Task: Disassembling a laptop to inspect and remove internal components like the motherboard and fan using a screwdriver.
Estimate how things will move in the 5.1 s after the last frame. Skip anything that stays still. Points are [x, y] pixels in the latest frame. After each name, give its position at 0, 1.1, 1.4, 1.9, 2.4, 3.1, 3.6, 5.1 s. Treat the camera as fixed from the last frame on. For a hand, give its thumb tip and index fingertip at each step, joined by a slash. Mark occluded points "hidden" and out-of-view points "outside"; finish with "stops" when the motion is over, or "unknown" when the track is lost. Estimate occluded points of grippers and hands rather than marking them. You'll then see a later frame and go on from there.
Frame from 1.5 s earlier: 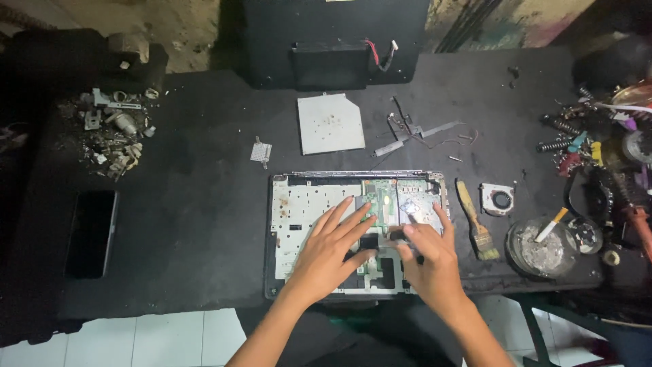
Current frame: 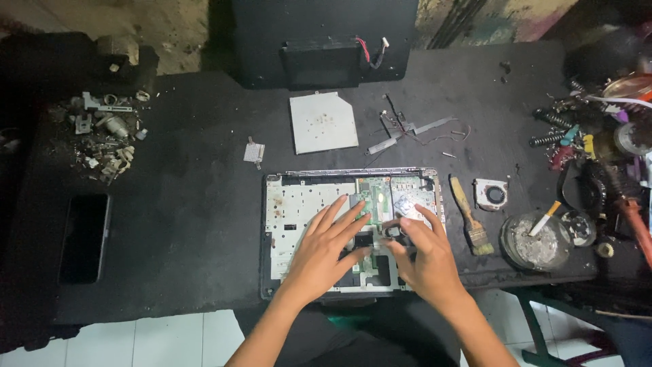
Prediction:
black and silver screwdriver: [393, 231] [442, 248] [442, 249] [465, 283] [445, 323] [438, 315] [436, 311] [435, 311]
left hand: [371, 253]/[369, 215] [375, 250]/[353, 200] [373, 247]/[352, 199] [358, 212]/[355, 191] [355, 211]/[355, 188] [357, 212]/[355, 189] [347, 250]/[336, 203] [385, 257]/[366, 204]
right hand: [390, 241]/[398, 222] [424, 263]/[468, 228] [423, 266]/[468, 232] [452, 294]/[493, 260] [440, 329]/[466, 305] [435, 320]/[459, 298] [432, 318]/[456, 296] [431, 318]/[454, 296]

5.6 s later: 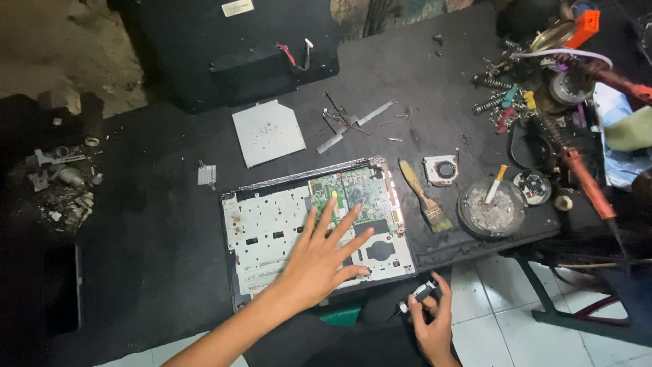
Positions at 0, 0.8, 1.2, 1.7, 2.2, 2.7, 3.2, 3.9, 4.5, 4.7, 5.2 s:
black and silver screwdriver: [418, 296] [419, 296] [419, 297] [419, 295] [420, 293] [421, 294] [419, 294] [419, 293] [448, 217] [419, 192] [400, 191]
left hand: [369, 273]/[373, 228] [375, 262]/[378, 217] [374, 283]/[375, 216] [323, 279]/[319, 200] [301, 295]/[287, 211] [290, 289]/[272, 207] [286, 278]/[274, 213] [295, 263]/[287, 224] stops
right hand: [413, 304]/[433, 278] [415, 305]/[434, 278] [415, 306]/[435, 279] [412, 305]/[434, 279] [411, 303]/[432, 276] [411, 304]/[434, 278] [410, 304]/[433, 278] [412, 302]/[435, 277] [428, 237]/[454, 187] [410, 209]/[422, 161] [393, 201]/[397, 161]

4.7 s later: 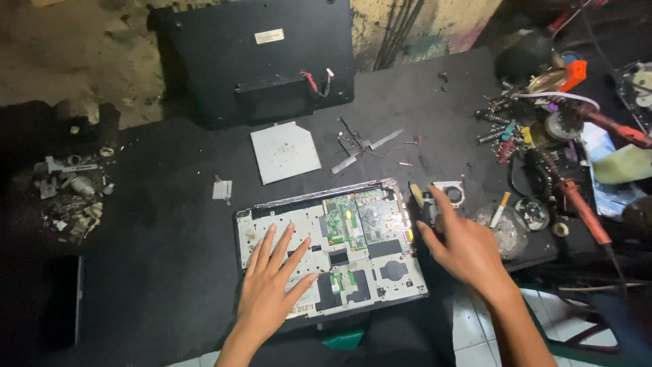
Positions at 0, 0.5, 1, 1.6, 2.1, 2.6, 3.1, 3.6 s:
black and silver screwdriver: [428, 214] [410, 212] [415, 216] stops
metal brackets with tangled wires: [364, 149] [364, 149] [364, 147] [366, 142] [422, 114] [364, 193] [309, 267] hidden
left hand: [315, 277]/[308, 239] [314, 277]/[308, 239] [313, 279]/[306, 241] [312, 279]/[306, 243] [312, 280]/[304, 243] [309, 280]/[301, 244] [226, 294]/[231, 282] [222, 313]/[215, 290]
right hand: [425, 229]/[436, 184] [409, 221]/[412, 183] [382, 152]/[380, 134] [387, 150]/[387, 133] [418, 128]/[428, 120] [530, 125]/[543, 80] [316, 289]/[305, 263] [258, 349]/[242, 333]

